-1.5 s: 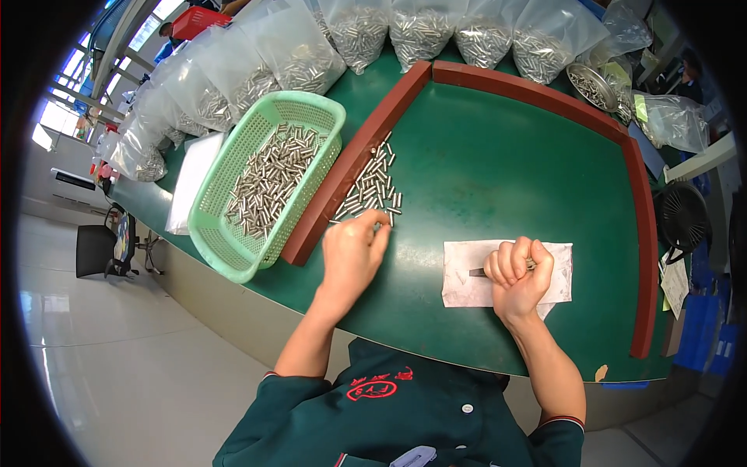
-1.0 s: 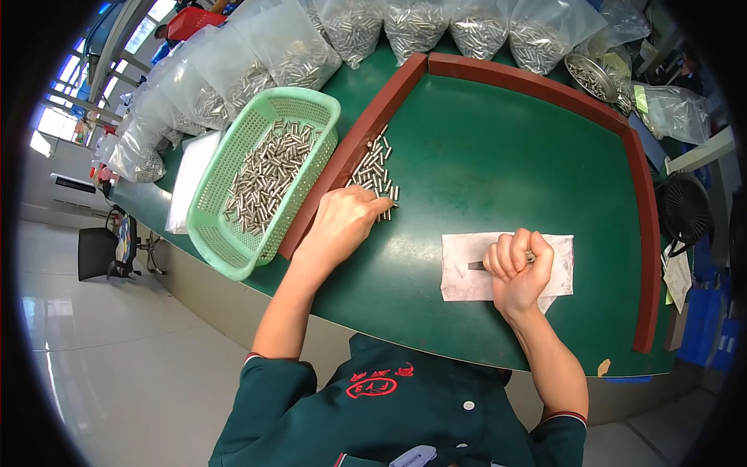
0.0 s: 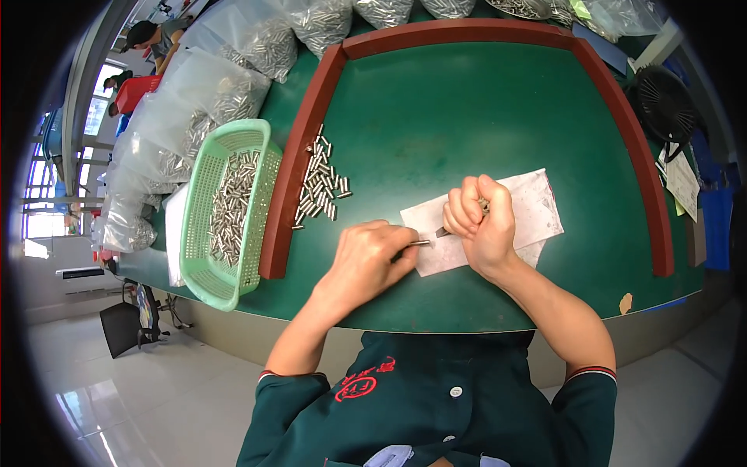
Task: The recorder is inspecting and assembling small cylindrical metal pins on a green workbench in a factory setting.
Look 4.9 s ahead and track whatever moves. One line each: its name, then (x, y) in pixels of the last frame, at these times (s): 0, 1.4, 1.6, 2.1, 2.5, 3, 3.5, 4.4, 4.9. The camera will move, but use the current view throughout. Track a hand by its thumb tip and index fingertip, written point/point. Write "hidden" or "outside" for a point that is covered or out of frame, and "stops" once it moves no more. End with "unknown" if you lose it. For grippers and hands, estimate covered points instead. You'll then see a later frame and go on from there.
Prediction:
bunch of small metal pins: (418, 243) (428, 239) (427, 239) (427, 240) (431, 235) (411, 227) (401, 216) (391, 227) (366, 235)
left hand: (409, 249)/(409, 242) (418, 247)/(416, 241) (417, 247)/(415, 241) (420, 247)/(417, 239) (415, 242)/(410, 247) (411, 233)/(410, 221) (399, 222)/(401, 214) (387, 202)/(418, 215) (365, 205)/(376, 227)
right hand: (475, 177)/(477, 218) (480, 182)/(478, 225) (478, 183)/(476, 226) (470, 195)/(474, 234) (477, 185)/(477, 229) (475, 186)/(478, 225) (473, 184)/(476, 223) (482, 180)/(483, 221) (484, 178)/(484, 221)

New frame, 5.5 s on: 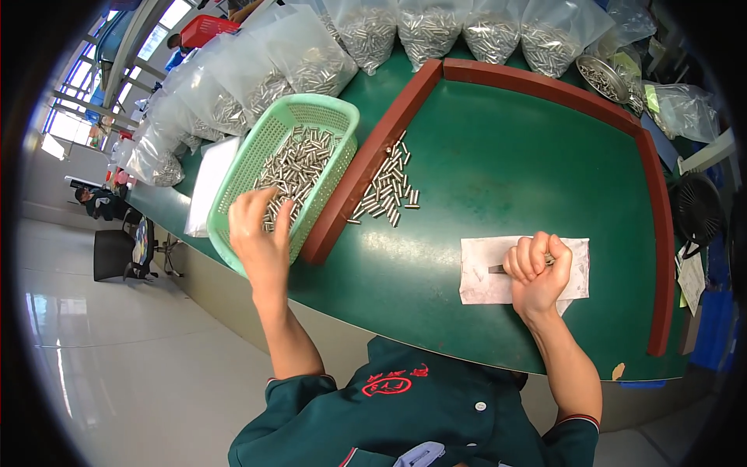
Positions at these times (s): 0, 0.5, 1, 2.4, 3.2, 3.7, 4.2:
bunch of small metal pins: hidden hidden (435, 265) (478, 279) stops
left hand: (288, 205)/(272, 191) (351, 228)/(348, 232) (432, 266)/(431, 262) (470, 281)/(471, 278) stops
right hand: (550, 233)/(540, 269) (550, 234)/(538, 270) (546, 233)/(536, 269) (538, 245)/(528, 282) (536, 247)/(524, 283) (539, 242)/(528, 279) (539, 244)/(530, 280)

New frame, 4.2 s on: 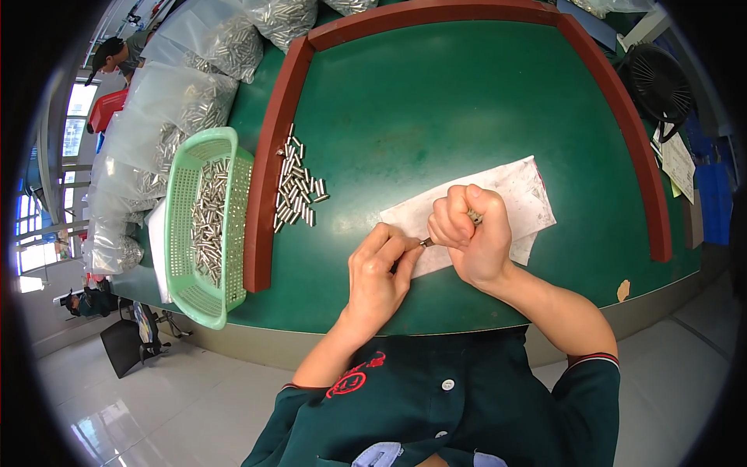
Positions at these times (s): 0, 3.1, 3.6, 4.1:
bunch of small metal pins: (420, 243) (362, 231) hidden hidden
left hand: (413, 250)/(410, 246) (352, 231)/(372, 226) (310, 225)/(323, 238) (328, 200)/(310, 207)

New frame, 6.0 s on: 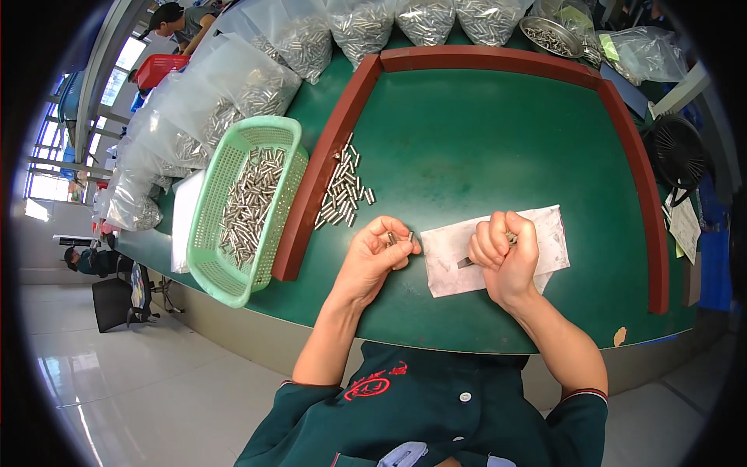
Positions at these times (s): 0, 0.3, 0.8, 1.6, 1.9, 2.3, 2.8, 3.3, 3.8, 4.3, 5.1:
bunch of small metal pins: (404, 238) (403, 242) (406, 246) (448, 267) (449, 267) (448, 267) (448, 267) (448, 267) (448, 268) (434, 262) (410, 250)
left hand: (403, 243)/(403, 237) (408, 246)/(409, 237) (412, 250)/(414, 243) (439, 273)/(436, 270) stops

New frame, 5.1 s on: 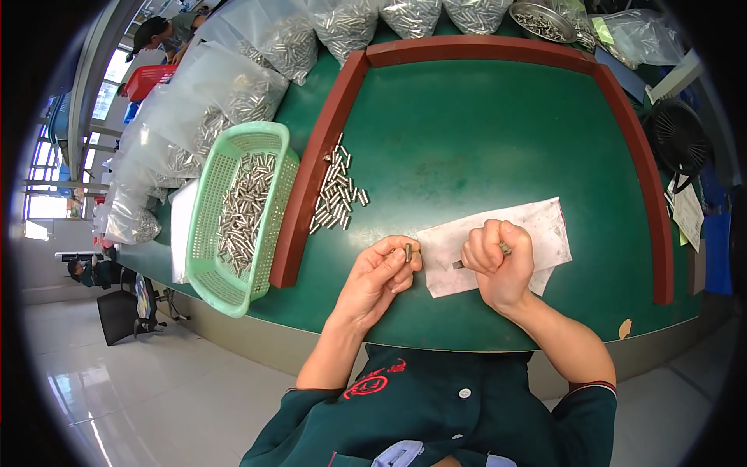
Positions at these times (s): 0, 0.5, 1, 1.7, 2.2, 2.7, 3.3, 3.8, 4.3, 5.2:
bunch of small metal pins: (407, 252) (402, 231) (397, 214) (444, 267) stops
left hand: (400, 249)/(414, 251) (344, 204)/(347, 194) (385, 221)/(382, 219) (436, 278)/(437, 267) (437, 275)/(433, 269) stops

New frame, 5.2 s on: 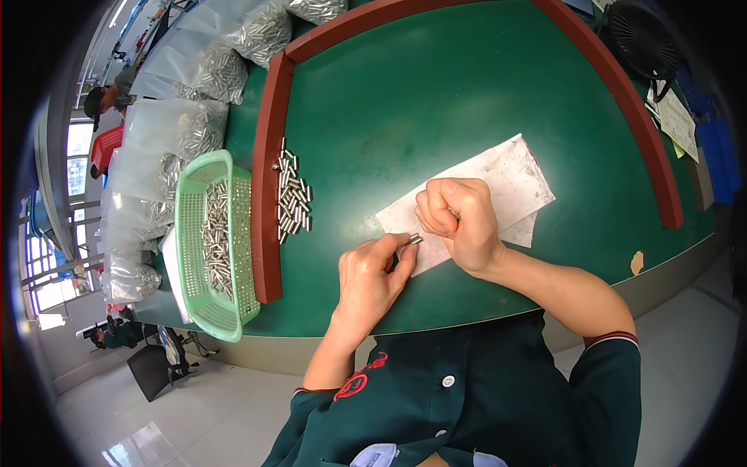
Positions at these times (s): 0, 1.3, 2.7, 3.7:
bunch of small metal pins: (413, 239) (370, 204) hidden hidden
bunch of small metal pins: hidden hidden (309, 195) (355, 198)
left hand: (407, 249)/(401, 243) (358, 198)/(381, 192) (315, 196)/(305, 200) (345, 200)/(355, 198)
right hand: (437, 185)/(454, 225) (454, 161)/(466, 206) (460, 154)/(472, 200) (459, 159)/(471, 201)

